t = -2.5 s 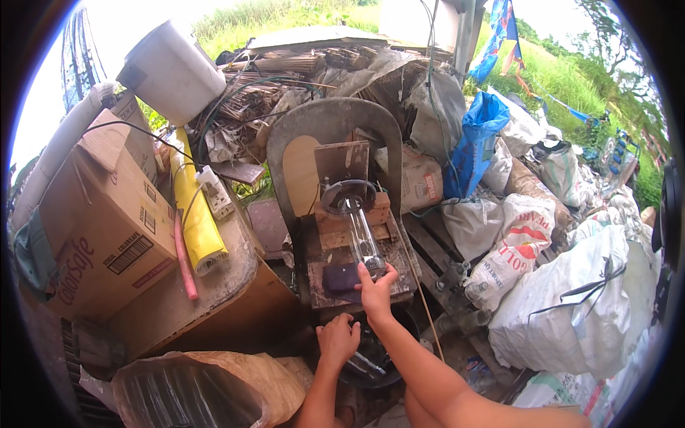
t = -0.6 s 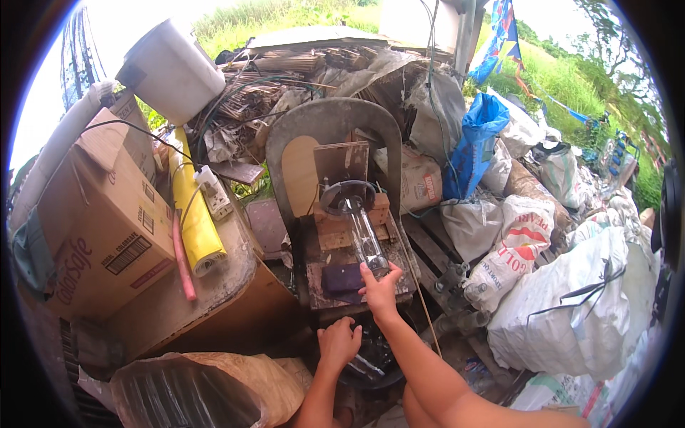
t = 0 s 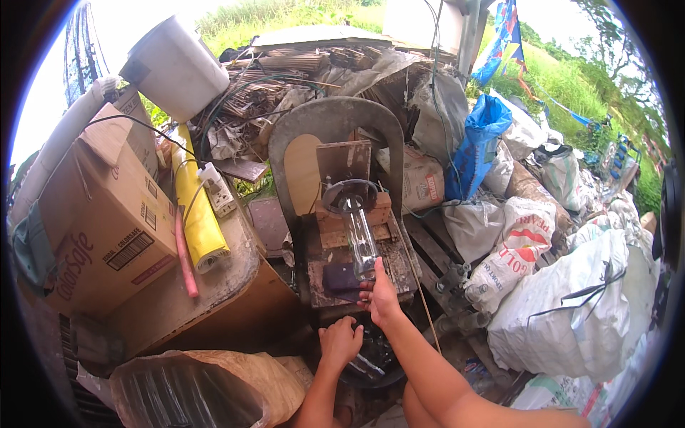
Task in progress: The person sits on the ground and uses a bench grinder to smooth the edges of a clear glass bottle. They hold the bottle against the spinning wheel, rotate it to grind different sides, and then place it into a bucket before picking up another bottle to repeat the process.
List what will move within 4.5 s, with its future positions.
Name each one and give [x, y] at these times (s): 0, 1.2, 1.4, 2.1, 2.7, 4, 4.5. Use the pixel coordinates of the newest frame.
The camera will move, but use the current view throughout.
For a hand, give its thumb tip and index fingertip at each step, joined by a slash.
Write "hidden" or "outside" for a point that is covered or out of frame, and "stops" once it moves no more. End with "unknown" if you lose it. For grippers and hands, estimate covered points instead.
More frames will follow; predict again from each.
right hand: [378, 258]/[372, 270] [364, 265]/[383, 265] [372, 262]/[381, 267] [367, 263]/[383, 264] [383, 259]/[370, 270] [370, 261]/[383, 263] [382, 259]/[372, 269]

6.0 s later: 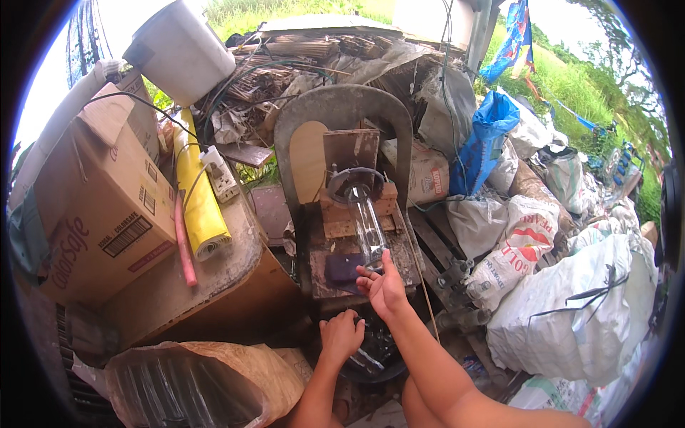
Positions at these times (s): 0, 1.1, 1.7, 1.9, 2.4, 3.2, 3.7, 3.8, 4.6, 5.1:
right hand: [388, 251]/[373, 261] [395, 251]/[363, 265] [385, 253]/[381, 261] [394, 251]/[369, 262] [369, 257]/[385, 259] [372, 255]/[386, 256] [392, 251]/[374, 261] [389, 251]/[375, 261] [391, 250]/[368, 260] [375, 253]/[387, 257]

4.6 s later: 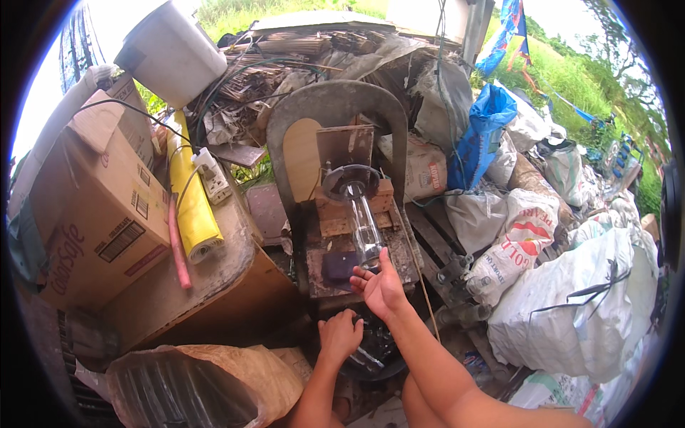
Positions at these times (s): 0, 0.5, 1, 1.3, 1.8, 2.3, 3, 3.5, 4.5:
right hand: [388, 248]/[365, 257] [372, 250]/[385, 255] [392, 249]/[364, 264] [377, 249]/[382, 258] [393, 247]/[371, 259] [374, 249]/[383, 257] [367, 252]/[388, 254] [382, 247]/[376, 262] [387, 246]/[377, 259]

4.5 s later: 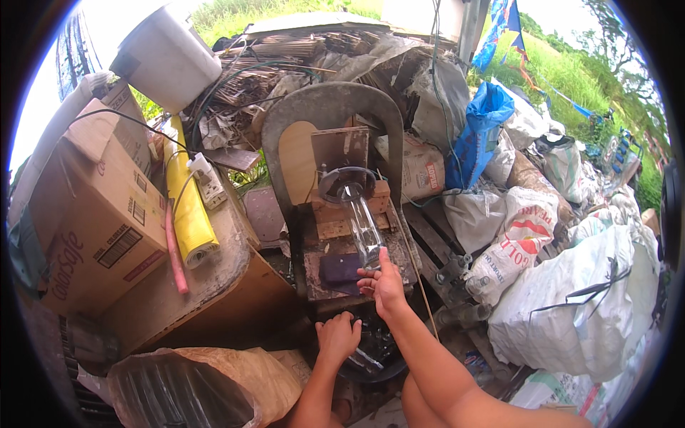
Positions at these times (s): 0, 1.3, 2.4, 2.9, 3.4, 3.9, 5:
right hand: [384, 248]/[375, 260] [368, 257]/[387, 256] [381, 251]/[383, 257] [393, 248]/[370, 262] [376, 253]/[388, 255] [394, 248]/[376, 258] [391, 248]/[365, 265]

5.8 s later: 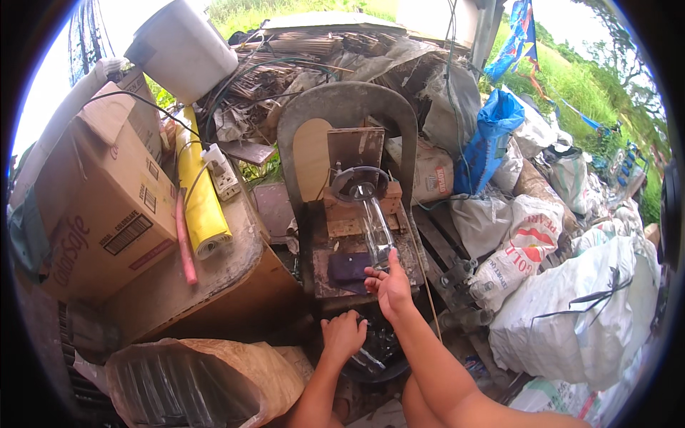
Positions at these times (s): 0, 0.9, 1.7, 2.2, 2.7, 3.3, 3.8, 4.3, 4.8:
clear glass bottle: [377, 228] [379, 231] [384, 298] [380, 304] [355, 332] [353, 321] [339, 315] [332, 315] [341, 316]
thin wooden stick with swab tip: [425, 276] [425, 276] [425, 276] [424, 274] [419, 256] [413, 266] [387, 269] [400, 278] [425, 335]
left hand: [365, 323]/[355, 319] [362, 317]/[354, 313] [374, 318]/[368, 319] [403, 341]/[390, 319] [375, 365]/[363, 350] [374, 351]/[363, 338] [363, 342]/[349, 332] [356, 342]/[345, 332] [364, 344]/[350, 333]
right hand: [395, 249]/[383, 260] [400, 247]/[390, 257] [405, 324]/[393, 323] [432, 319]/[440, 303] [430, 292]/[428, 296] [430, 296]/[426, 297] [404, 293]/[404, 291] [418, 308]/[415, 307] [436, 358]/[437, 358]

